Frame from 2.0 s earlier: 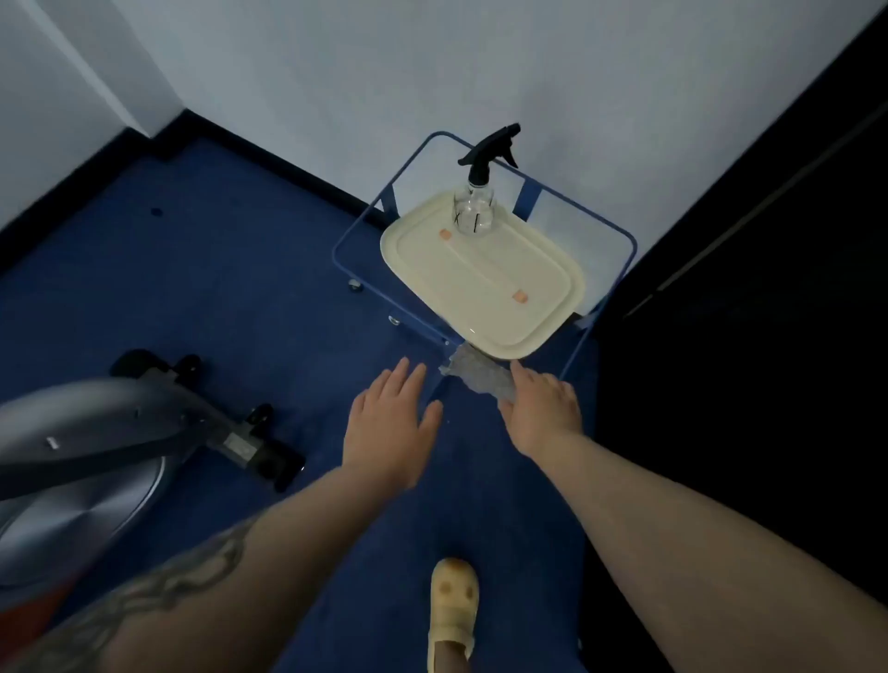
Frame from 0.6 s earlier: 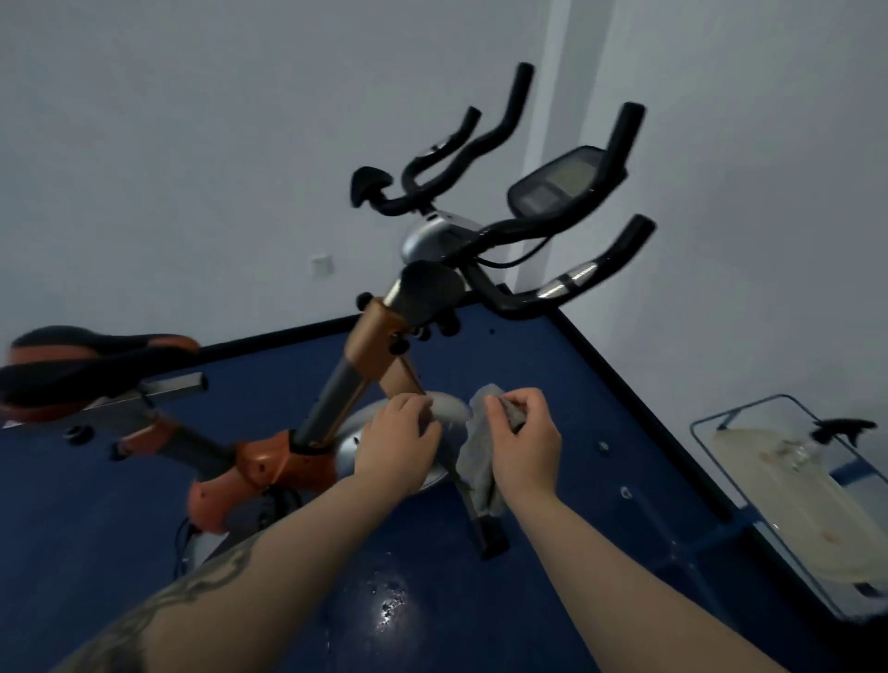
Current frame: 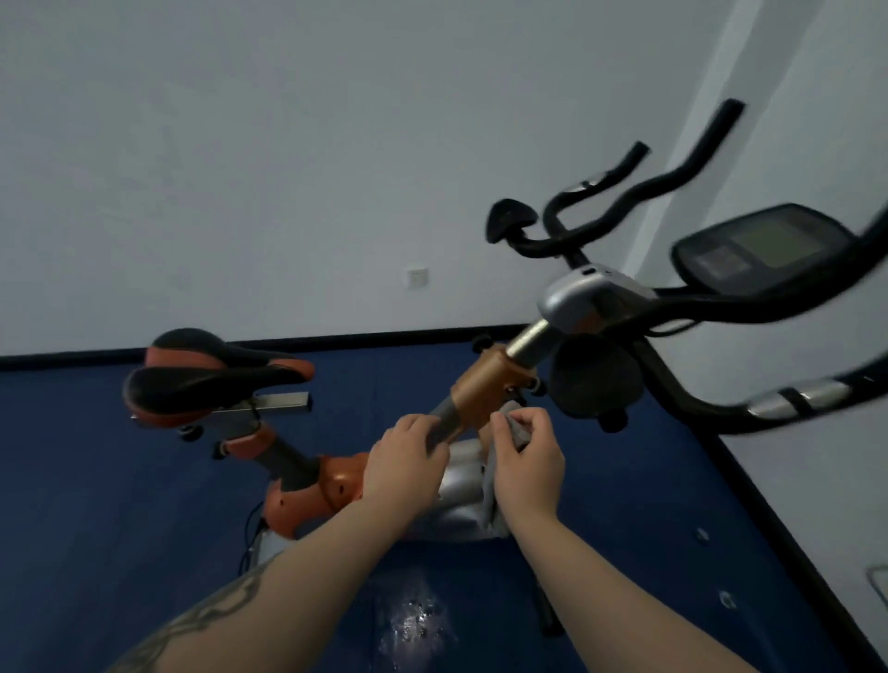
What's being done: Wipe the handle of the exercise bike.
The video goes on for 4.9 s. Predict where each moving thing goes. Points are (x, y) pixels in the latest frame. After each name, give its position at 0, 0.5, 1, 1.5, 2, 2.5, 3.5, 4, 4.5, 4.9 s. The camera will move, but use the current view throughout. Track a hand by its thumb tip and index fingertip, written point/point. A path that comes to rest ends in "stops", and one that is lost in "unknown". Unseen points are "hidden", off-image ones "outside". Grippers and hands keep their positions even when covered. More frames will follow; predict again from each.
gray rag: (499, 451) (186, 483) outside outside (50, 294) (158, 259) (342, 238) (406, 212) (503, 195) (510, 232)
left hand: (442, 440)/(439, 414) (133, 491)/(126, 471) outside outside (28, 283)/(44, 277) (162, 236)/(182, 234) (363, 210)/(382, 211) (409, 214)/(429, 213) (505, 197)/(517, 193) (531, 205)/(537, 207)
right hand: (499, 412)/(505, 424) (180, 447)/(193, 454) outside outside (63, 278)/(62, 280) (179, 248)/(172, 251) (359, 230)/(354, 234) (419, 200)/(416, 206) (496, 192)/(493, 203) (523, 221)/(545, 215)

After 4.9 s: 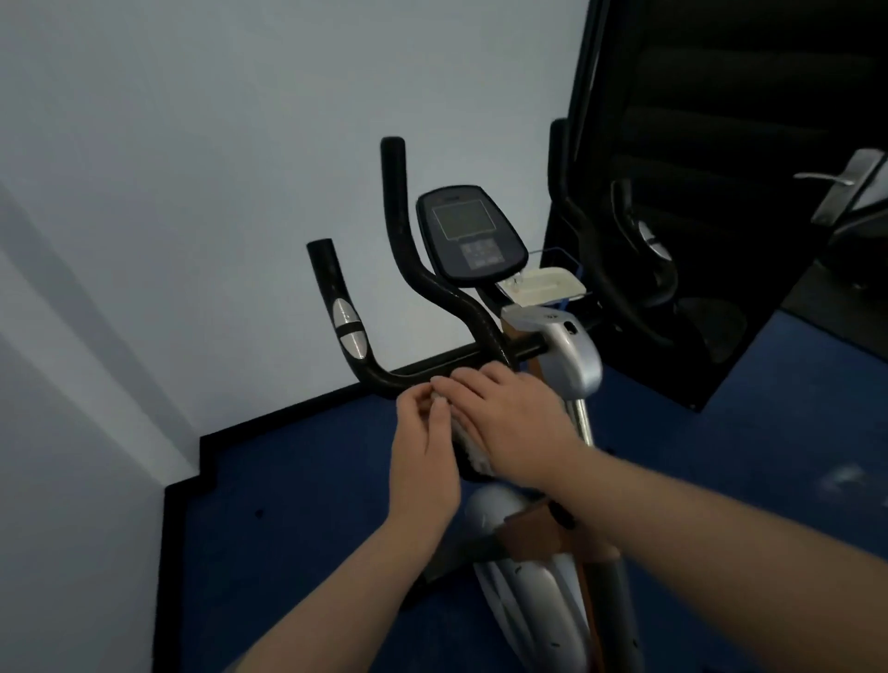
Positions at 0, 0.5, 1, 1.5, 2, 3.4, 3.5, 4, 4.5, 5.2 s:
gray rag: (472, 441) (473, 403) (502, 412) (494, 392) (443, 414) (498, 410) (493, 404) (477, 395) (484, 310) (498, 367)
left hand: (438, 397)/(448, 386) (444, 405)/(455, 383) (441, 407)/(455, 387) (439, 401)/(462, 386) (416, 401)/(461, 401) (448, 373)/(461, 395) (446, 374)/(461, 402) (439, 377)/(458, 375) (455, 369)/(459, 375) (383, 278)/(383, 278)
right hand: (458, 416)/(442, 382) (469, 388)/(455, 373) (518, 384)/(504, 392) (491, 364)/(497, 361) (446, 388)/(446, 388) (513, 394)/(513, 410) (501, 378)/(506, 371) (489, 367)/(492, 372) (487, 281)/(480, 275) (493, 377)/(491, 365)

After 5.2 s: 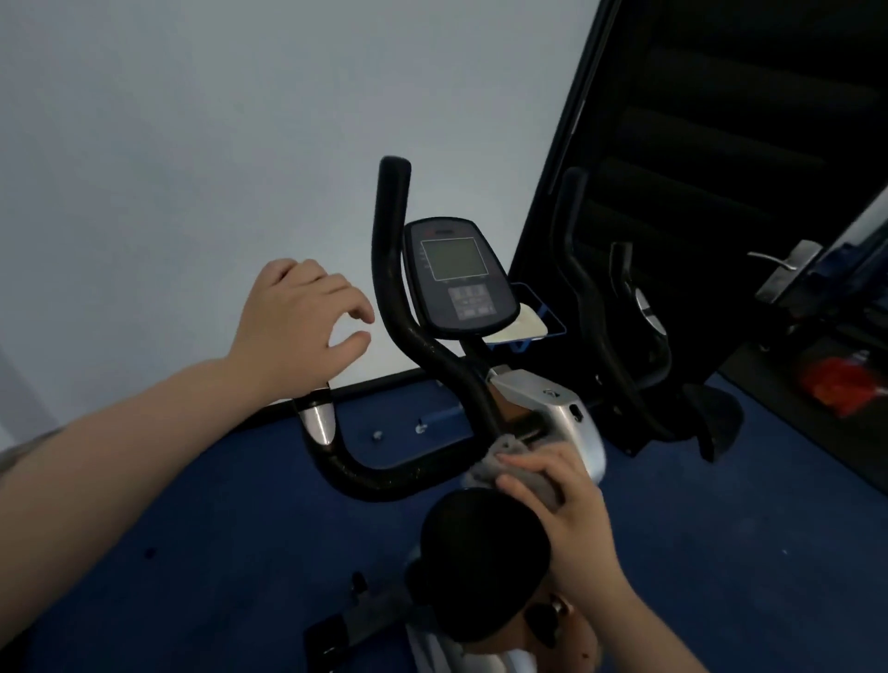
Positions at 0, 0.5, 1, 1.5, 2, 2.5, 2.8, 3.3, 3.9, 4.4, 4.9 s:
gray rag: (502, 468) (460, 393) (390, 319) (375, 271) (385, 265) (424, 215) (415, 262) (397, 225) (356, 259) (388, 318) (473, 396)
left hand: (364, 333)/(362, 329) (358, 274)/(345, 291) (345, 263)/(323, 290) (336, 248)/(326, 281) (325, 239)/(324, 281) (322, 239)/(321, 283) (323, 243)/(321, 284) (321, 243)/(319, 286) (310, 241)/(310, 282) (311, 247)/(321, 290) (371, 309)/(389, 313)
right hand: (495, 481)/(494, 465) (448, 376)/(454, 373) (381, 305)/(393, 297) (361, 242)/(381, 246) (383, 267)/(403, 272) (420, 167)/(432, 174) (415, 224)/(417, 225) (413, 176)/(402, 185) (352, 263)/(365, 265) (390, 319)/(380, 310) (463, 393)/(455, 379)

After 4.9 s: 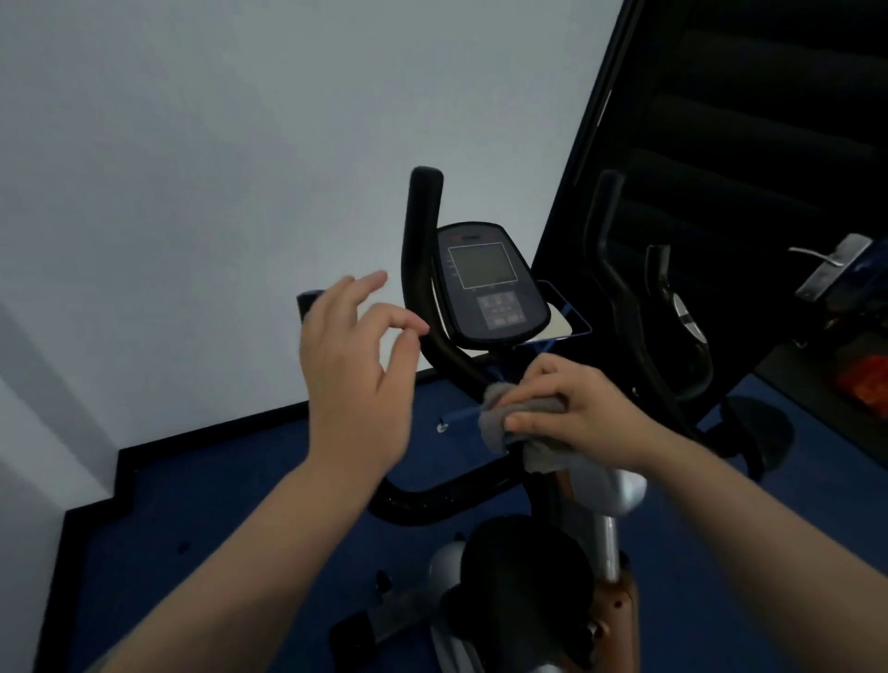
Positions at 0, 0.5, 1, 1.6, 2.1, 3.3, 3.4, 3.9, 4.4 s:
gray rag: (511, 419) (549, 433) (577, 427) (573, 470) (568, 497) (628, 533) (517, 423) (440, 469) (393, 500)
left hand: (406, 332)/(424, 335) (505, 442)/(505, 403) (522, 455)/(519, 391) (524, 455)/(528, 391) (500, 454)/(519, 394) (391, 407)/(431, 383) (357, 347)/(394, 326) (321, 300)/(344, 303) (325, 300)/(348, 304)
right hand: (500, 417)/(492, 401) (545, 433)/(538, 425) (586, 423)/(580, 417) (571, 478)/(571, 479) (573, 502)/(570, 516) (651, 487)/(625, 514) (539, 408)/(531, 414) (444, 449)/(453, 443) (421, 428)/(428, 441)

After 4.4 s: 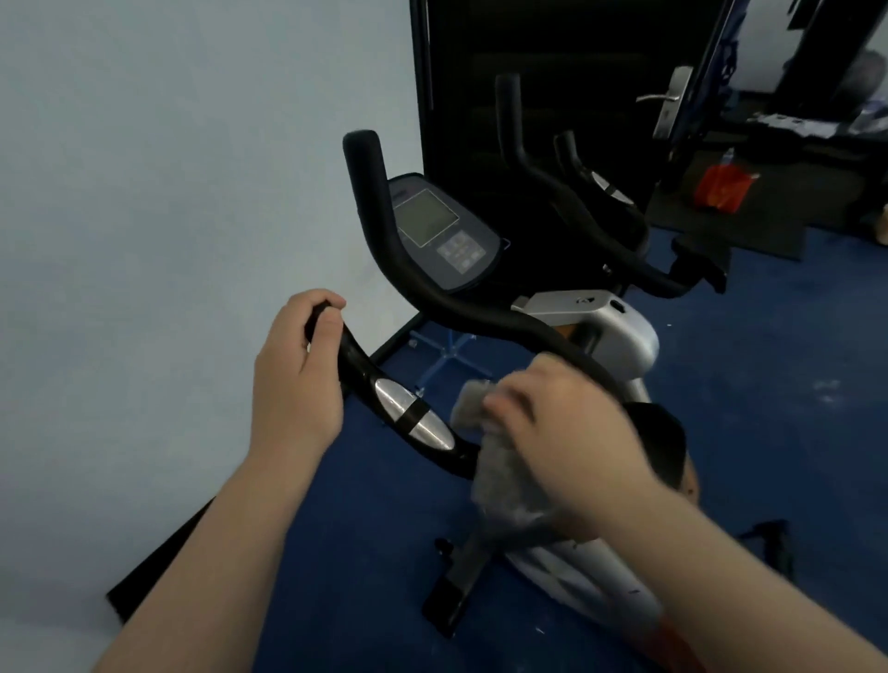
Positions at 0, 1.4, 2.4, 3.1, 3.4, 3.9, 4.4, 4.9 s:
gray rag: (497, 458) (368, 433) (316, 338) (473, 402) (428, 451) (478, 446) (474, 449) (501, 422)
left hand: (329, 314)/(351, 307) (306, 313)/(344, 288) (258, 330)/(294, 277) (420, 365)/(397, 390) (420, 363)/(389, 395) stops
right hand: (489, 384)/(492, 393) (402, 372)/(397, 363) (296, 337)/(316, 307) (502, 379)/(525, 371) (461, 431)/(519, 403) (523, 403)/(534, 416) (530, 443)/(545, 427) (540, 386)/(551, 377)

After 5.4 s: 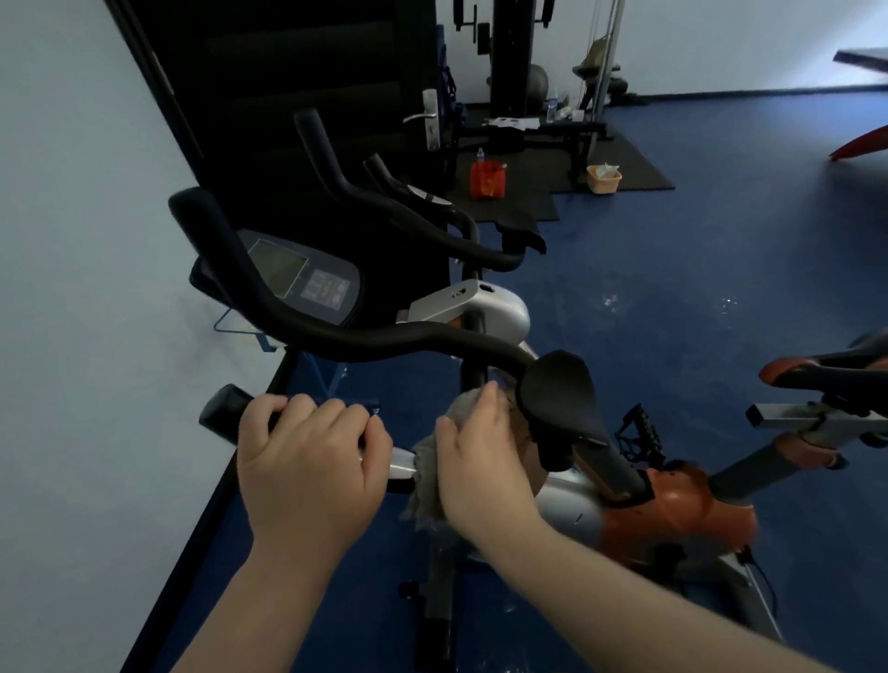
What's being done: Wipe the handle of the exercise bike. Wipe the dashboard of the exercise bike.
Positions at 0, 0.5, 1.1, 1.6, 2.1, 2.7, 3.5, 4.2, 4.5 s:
gray rag: (431, 472) (388, 477) (261, 413) (404, 524) outside outside outside outside outside
left hand: (357, 399)/(346, 447) (203, 413)/(238, 369) (232, 444)/(223, 372) (245, 481)/(194, 399) outside/(612, 611) outside outside outside outside
right hand: (445, 426)/(465, 387) (384, 463)/(387, 455) (281, 406)/(282, 392) (426, 498)/(423, 442) outside/(732, 668) outside outside outside outside

